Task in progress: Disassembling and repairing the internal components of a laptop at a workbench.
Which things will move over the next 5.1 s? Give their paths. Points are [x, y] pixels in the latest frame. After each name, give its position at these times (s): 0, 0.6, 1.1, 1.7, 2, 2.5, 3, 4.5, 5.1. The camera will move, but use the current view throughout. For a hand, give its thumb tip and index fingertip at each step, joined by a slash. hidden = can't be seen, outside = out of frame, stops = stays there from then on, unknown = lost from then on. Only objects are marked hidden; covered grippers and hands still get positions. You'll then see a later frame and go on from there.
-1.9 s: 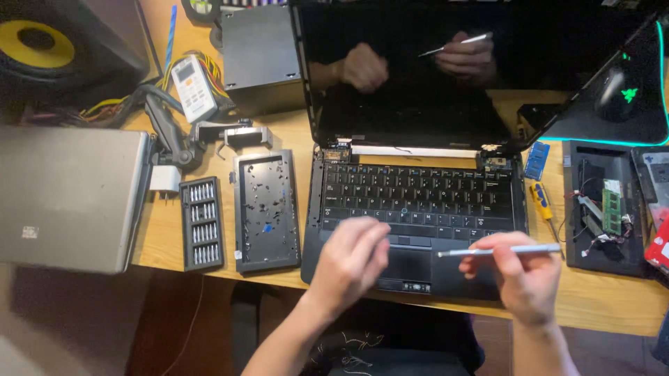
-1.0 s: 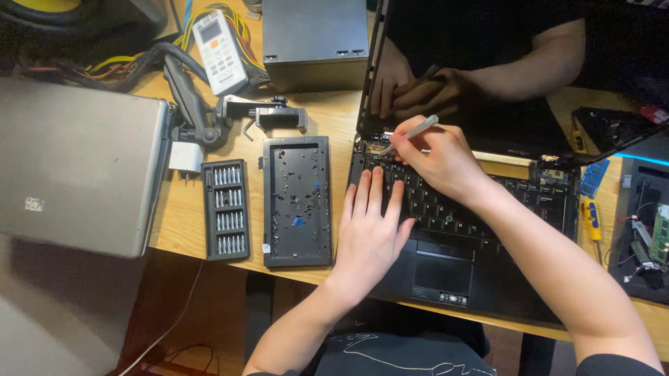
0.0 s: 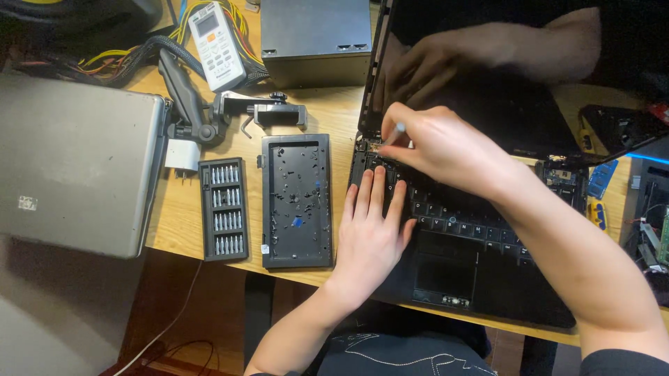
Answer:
silver precision screwdriver: [394, 135] hidden hidden hidden hidden hidden hidden [384, 137] [412, 142]
left hand: [410, 223]/[400, 181] [412, 223]/[400, 183] [411, 222]/[400, 182] [412, 223]/[401, 181] [413, 221]/[401, 180] [413, 219]/[400, 179] [415, 220]/[400, 180] [412, 218]/[398, 176] [399, 209]/[388, 171]
right hand: [382, 152]/[389, 138] [382, 147]/[386, 129] [380, 152]/[399, 145] [381, 152]/[397, 146] [381, 151]/[399, 142] [392, 145]/[398, 146] [376, 148]/[391, 139] [387, 142]/[388, 125] [415, 152]/[407, 137]

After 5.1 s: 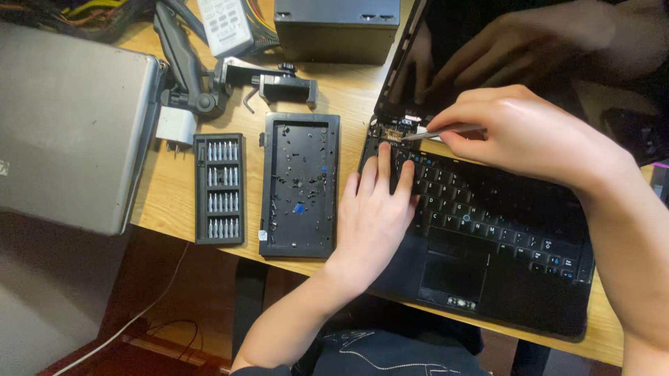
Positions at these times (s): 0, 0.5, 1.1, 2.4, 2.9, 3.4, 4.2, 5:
silver precision screwdriver: [441, 132] [418, 137] hidden [413, 129] [458, 183] [458, 210] [464, 195] [470, 197]
left hand: [413, 201]/[407, 160] [414, 198]/[408, 160] [413, 199]/[405, 163] [413, 200]/[406, 161] [397, 210]/[382, 169] [395, 224]/[405, 208] [244, 163]/[239, 152] [279, 166]/[272, 164]
right hand: [443, 143]/[435, 125] [431, 145]/[424, 129] [391, 131]/[410, 119] [415, 135]/[415, 122] [472, 190]/[455, 174] [465, 219]/[452, 204] [480, 196]/[470, 188] [483, 191]/[470, 190]

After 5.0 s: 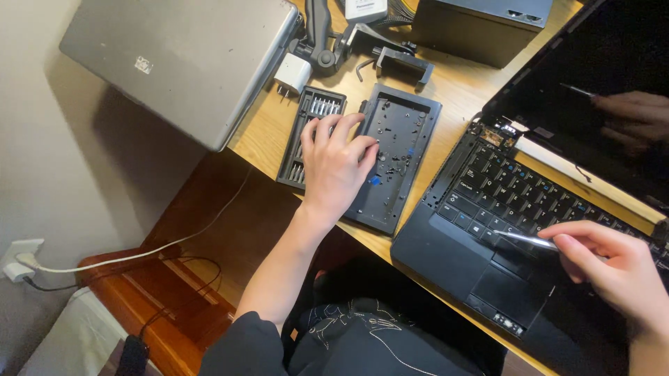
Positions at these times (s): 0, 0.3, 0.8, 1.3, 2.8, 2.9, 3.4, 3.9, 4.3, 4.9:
silver precision screwdriver: [544, 243] [539, 242] [550, 250] [559, 294] [559, 303] [559, 290] [659, 230] [558, 145] [553, 142] [551, 140]
left hand: [375, 149]/[371, 144] [373, 149]/[368, 146] [398, 189]/[408, 197] [490, 246]/[495, 258] [500, 276]/[510, 265] [497, 262]/[508, 255] [496, 219]/[510, 193] [496, 219]/[511, 178] stops
right hand: [560, 241]/[545, 237] [554, 242]/[541, 237] [551, 263]/[547, 245] [562, 308]/[567, 288] [561, 319]/[563, 300] [565, 313]/[569, 287] [659, 241]/[638, 223] [557, 147]/[549, 140] [551, 143]/[545, 135] [546, 142]/[540, 134]

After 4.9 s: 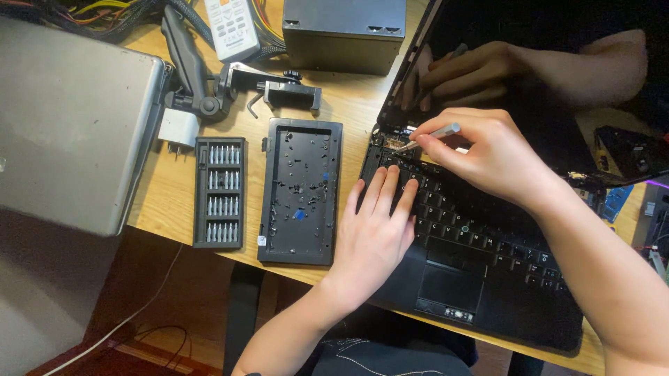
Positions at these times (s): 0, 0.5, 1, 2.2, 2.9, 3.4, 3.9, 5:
silver precision screwdriver: [426, 139] hidden hidden hidden hidden hidden hidden [532, 183]
right hand: [423, 142]/[417, 135] [420, 145]/[429, 131] [419, 136]/[421, 131] [419, 135]/[423, 134] [405, 131]/[413, 132] [415, 137]/[419, 135] [421, 138]/[425, 135] [537, 199]/[531, 172]

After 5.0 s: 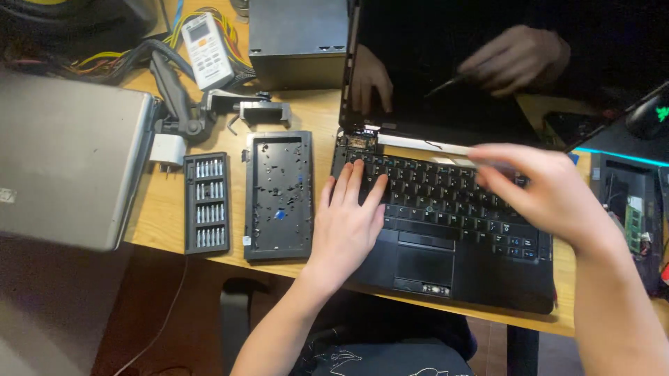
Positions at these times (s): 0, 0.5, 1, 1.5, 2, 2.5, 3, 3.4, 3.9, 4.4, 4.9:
silver precision screwdriver: [476, 162] [509, 242] [526, 243] [522, 241] [536, 230] [499, 251] [469, 268] [440, 285] [451, 275] [451, 274] [456, 268]
left hand: [380, 209]/[380, 173] [444, 246]/[459, 207] [486, 212]/[510, 183] [495, 221]/[509, 187] [497, 223]/[508, 187] [331, 262]/[337, 239] [391, 319]/[384, 280] [378, 309]/[377, 298] [327, 274]/[323, 267] [256, 222]/[254, 207] [242, 227]/[236, 211]
right hand: [483, 175]/[473, 153] [530, 251]/[527, 246] [548, 253]/[544, 251] [541, 253]/[539, 251] [554, 249]/[550, 249] unknown

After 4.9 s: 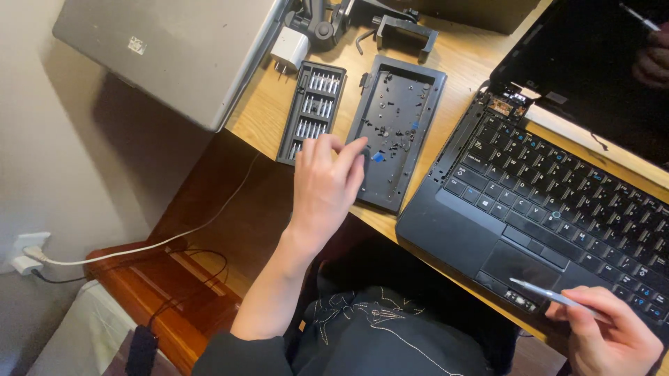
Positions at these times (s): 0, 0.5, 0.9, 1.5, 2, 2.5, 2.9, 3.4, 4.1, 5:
black screw tray: [395, 135] [395, 135] [395, 135] [395, 135] [395, 135] [395, 135] [395, 135] [395, 135] [395, 135] [396, 149]
left hand: [361, 160]/[364, 141] [363, 175]/[377, 162] [366, 175]/[384, 166] [335, 174]/[343, 168] [386, 191]/[391, 184] [398, 182]/[394, 181] [369, 183]/[380, 191] [399, 185]/[396, 177] [395, 185]/[382, 180] [389, 225]/[389, 207]

